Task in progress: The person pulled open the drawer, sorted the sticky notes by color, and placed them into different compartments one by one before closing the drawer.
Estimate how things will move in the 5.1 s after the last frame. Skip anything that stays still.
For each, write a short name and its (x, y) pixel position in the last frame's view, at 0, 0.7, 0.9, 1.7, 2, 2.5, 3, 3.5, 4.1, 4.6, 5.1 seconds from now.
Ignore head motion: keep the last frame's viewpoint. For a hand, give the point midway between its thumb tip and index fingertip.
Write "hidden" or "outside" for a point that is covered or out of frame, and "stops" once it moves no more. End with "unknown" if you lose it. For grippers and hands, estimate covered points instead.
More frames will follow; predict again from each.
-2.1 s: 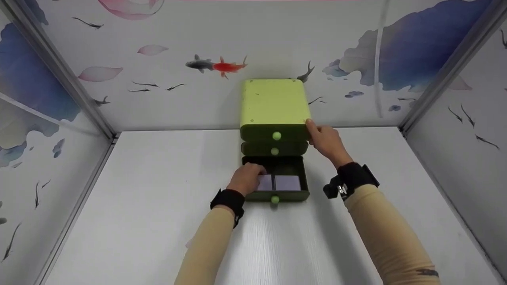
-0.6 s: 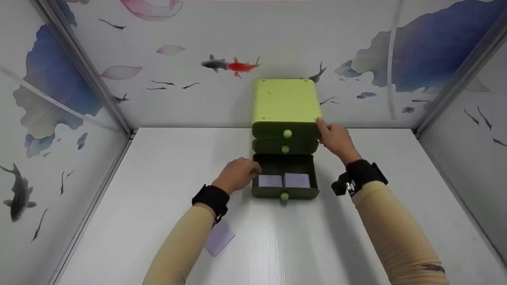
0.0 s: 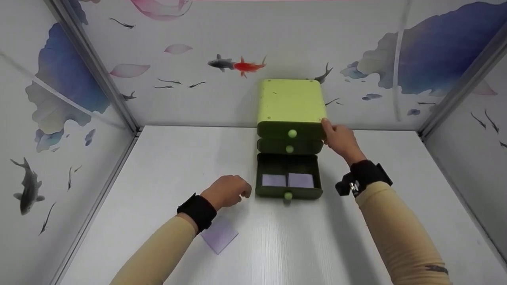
purple sticky note pad: (219, 235) (219, 235) (219, 235) (221, 239) (220, 239) (225, 236) (232, 223) (239, 201) (257, 172) (272, 162) (279, 169)
left hand: (247, 198) (233, 229) (232, 229) (231, 229) (229, 226) (238, 223) (242, 212) (248, 192) (265, 163) (280, 154) (287, 160)

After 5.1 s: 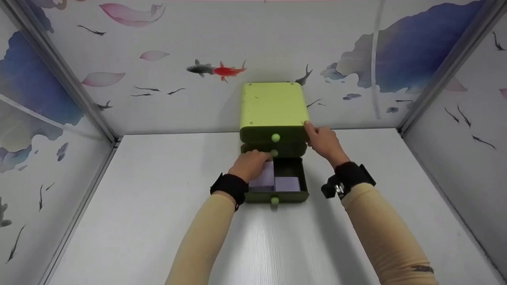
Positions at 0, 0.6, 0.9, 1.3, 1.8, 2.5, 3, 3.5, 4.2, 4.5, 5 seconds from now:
purple sticky note pad: (263, 175) (264, 179) (265, 179) (264, 180) (256, 191) stops
left hand: (272, 164) (270, 177) (269, 177) (268, 178) (268, 178) (262, 181) (263, 190) (272, 214) (279, 208) (279, 205) (279, 197)

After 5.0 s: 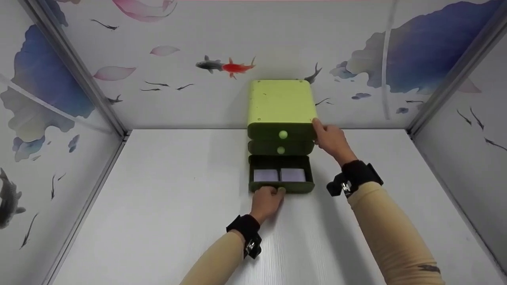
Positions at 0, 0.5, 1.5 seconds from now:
dark green drawer with round knob: (280, 173) (279, 168) (278, 162)
left hand: (284, 195) (282, 183) (282, 168)

